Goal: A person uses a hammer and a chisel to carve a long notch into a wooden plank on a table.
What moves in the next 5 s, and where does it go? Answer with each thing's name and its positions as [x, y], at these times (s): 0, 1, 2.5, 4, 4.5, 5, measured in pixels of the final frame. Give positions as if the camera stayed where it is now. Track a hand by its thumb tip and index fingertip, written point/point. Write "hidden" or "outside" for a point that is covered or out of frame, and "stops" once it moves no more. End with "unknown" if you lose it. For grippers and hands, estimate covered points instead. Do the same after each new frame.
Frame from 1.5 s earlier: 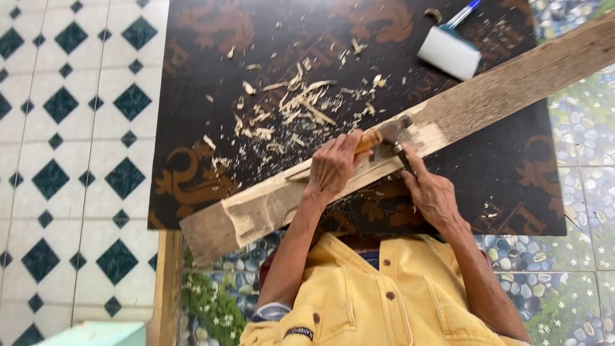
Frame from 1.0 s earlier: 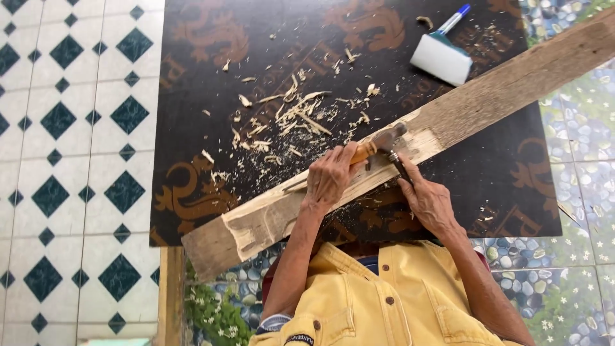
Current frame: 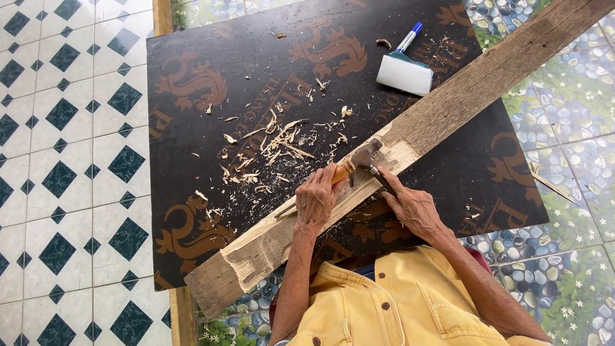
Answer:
claw hammer with black handle: [374, 171] [373, 172] [378, 173] [371, 161] [360, 172] [383, 161]
left hand: [347, 180]/[336, 170] [351, 181]/[341, 166] [337, 174]/[320, 164] [325, 171]/[315, 167] [331, 174]/[318, 169] [335, 174]/[320, 170]
right hand: [386, 195]/[381, 169] [382, 196]/[380, 172] [389, 196]/[386, 172] [378, 169]/[371, 160] [367, 185]/[360, 171] [380, 171]/[375, 156]

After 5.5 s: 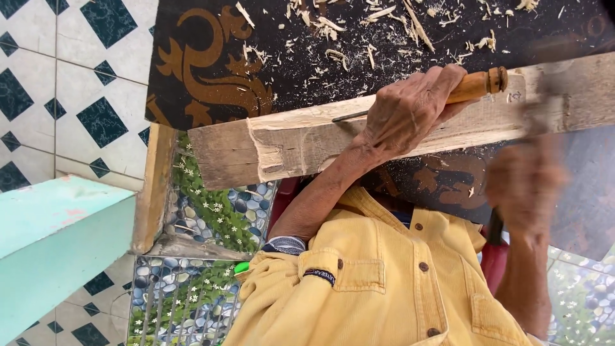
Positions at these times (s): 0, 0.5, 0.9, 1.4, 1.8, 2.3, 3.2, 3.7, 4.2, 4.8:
claw hammer with black handle: [534, 120] [523, 122] [527, 130] [571, 135] [551, 122] [518, 127] [513, 123] [532, 120] stops
chisel with orange wooden handle: [423, 98] [418, 97] [416, 97] [411, 97] [410, 97] [432, 135] [171, 147] [208, 143] [209, 141] [213, 138]
long notched wooden plank: [519, 102] [519, 102] [519, 102] [519, 102] [519, 102] [519, 102] [496, 94] [516, 91] [515, 83] [513, 82]
left hand: [468, 98]/[453, 81] [460, 95]/[446, 78] [458, 94]/[445, 76] [455, 93]/[439, 78] [454, 94]/[440, 75] [475, 133]/[477, 123] [184, 143]/[181, 138] [225, 135]/[207, 135] [226, 133]/[203, 132] [232, 129]/[207, 126]
right hand: [537, 166]/[524, 148] [514, 142]/[499, 130] [513, 146]/[505, 119] [559, 145]/[555, 111] [531, 145]/[522, 125] [509, 138]/[516, 112] [503, 148]/[526, 118] [517, 144]/[547, 117] [522, 141]/[550, 118] [521, 139]/[550, 115]

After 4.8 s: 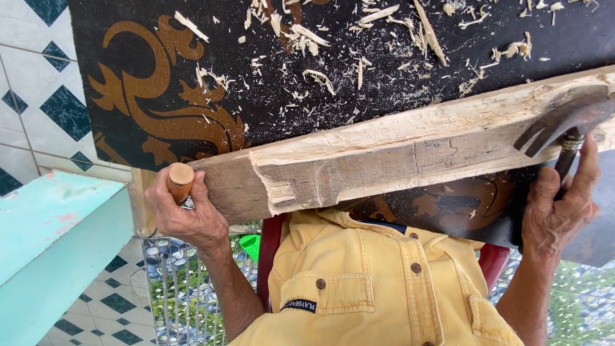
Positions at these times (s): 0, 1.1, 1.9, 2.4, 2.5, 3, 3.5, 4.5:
claw hammer with black handle: [572, 142] [575, 140] [576, 139] [572, 146] [570, 148] [551, 150] stops
chisel with orange wooden handle: [180, 186] [183, 189] [333, 194] [328, 187] [326, 192] [253, 207] [446, 154] [517, 96]
long notched wooden plank: [557, 117] [602, 121] [571, 109] [571, 109] [571, 109] [500, 119] [498, 133] [498, 133]
left hand: [201, 174]/[171, 170] [207, 177]/[174, 172] [393, 174]/[381, 133] [390, 172]/[385, 141] [393, 181]/[381, 143] [318, 208]/[294, 149] [493, 185]/[520, 116] [577, 119]/[601, 53]
right hand: [550, 168]/[592, 139] [557, 174]/[594, 141] [553, 170]/[596, 138] [555, 181]/[589, 146] [551, 183]/[588, 150] [537, 181]/[578, 153] [534, 177]/[566, 148] [532, 177]/[562, 147]

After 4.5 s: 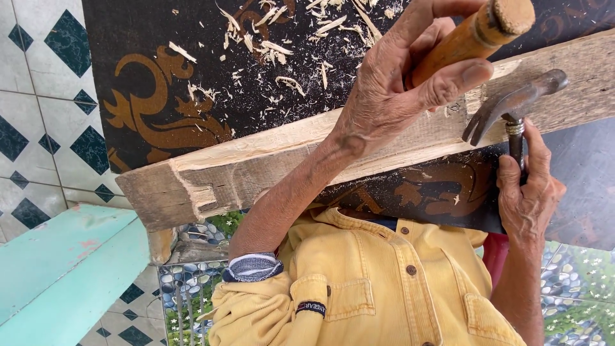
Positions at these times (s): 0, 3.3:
claw hammer with black handle: [514, 128] [561, 72]
right hand: [505, 156]/[528, 125] [553, 75]/[549, 101]

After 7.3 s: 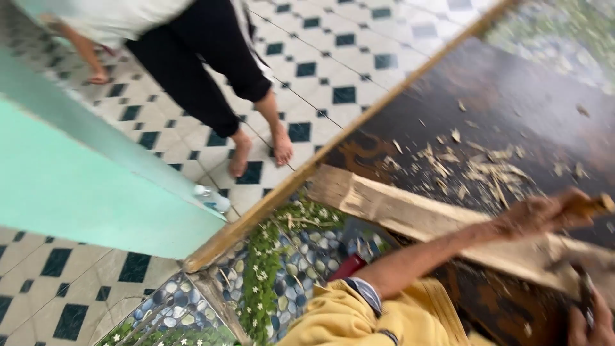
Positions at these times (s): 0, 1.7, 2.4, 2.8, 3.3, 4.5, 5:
claw hammer with black handle: [584, 286] hidden outside outside outside outside outside
chisel with orange wooden handle: [548, 211] [558, 248] [551, 253] [548, 249] [545, 247] [537, 240] [533, 244]
left hand: [555, 194]/[602, 207] [599, 258]/[593, 237] [593, 260]/[585, 241] [590, 256]/[583, 239] [584, 247]/[578, 240] [568, 234]/[566, 234] [566, 239]/[562, 236]

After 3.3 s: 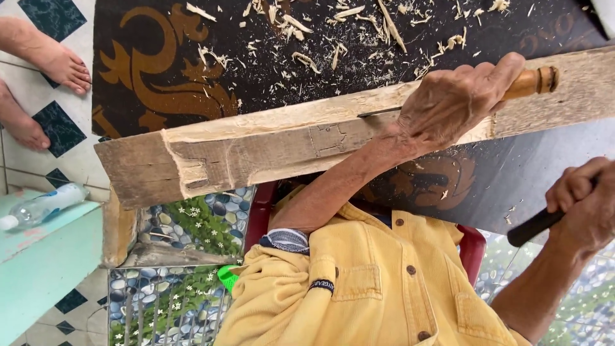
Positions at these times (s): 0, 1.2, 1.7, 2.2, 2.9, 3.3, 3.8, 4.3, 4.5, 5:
claw hammer with black handle: [543, 222] [536, 222] [578, 156] [529, 122] [552, 137] [557, 139] [517, 129] [555, 136] [508, 127] [507, 129]
chisel with orange wooden handle: [461, 97] [452, 95] [447, 98] [437, 90] [438, 95] [435, 96] [424, 95] [420, 94] [422, 95] [413, 96]
left hand: [508, 79]/[503, 73] [491, 70]/[490, 74] [487, 74]/[483, 74] [486, 77]/[477, 68] [485, 76]/[476, 68] [475, 78]/[471, 71] [470, 72]/[462, 71] [462, 71]/[457, 71] [462, 71]/[455, 74] [462, 75]/[449, 69]
right hand: [610, 159]/[574, 192] [605, 158]/[567, 189] [567, 159]/[546, 154] [521, 145]/[514, 120] [549, 140]/[549, 121] [555, 150]/[552, 121] [510, 151]/[507, 123] [539, 145]/[539, 117] [520, 142]/[525, 113] [499, 143]/[495, 117]

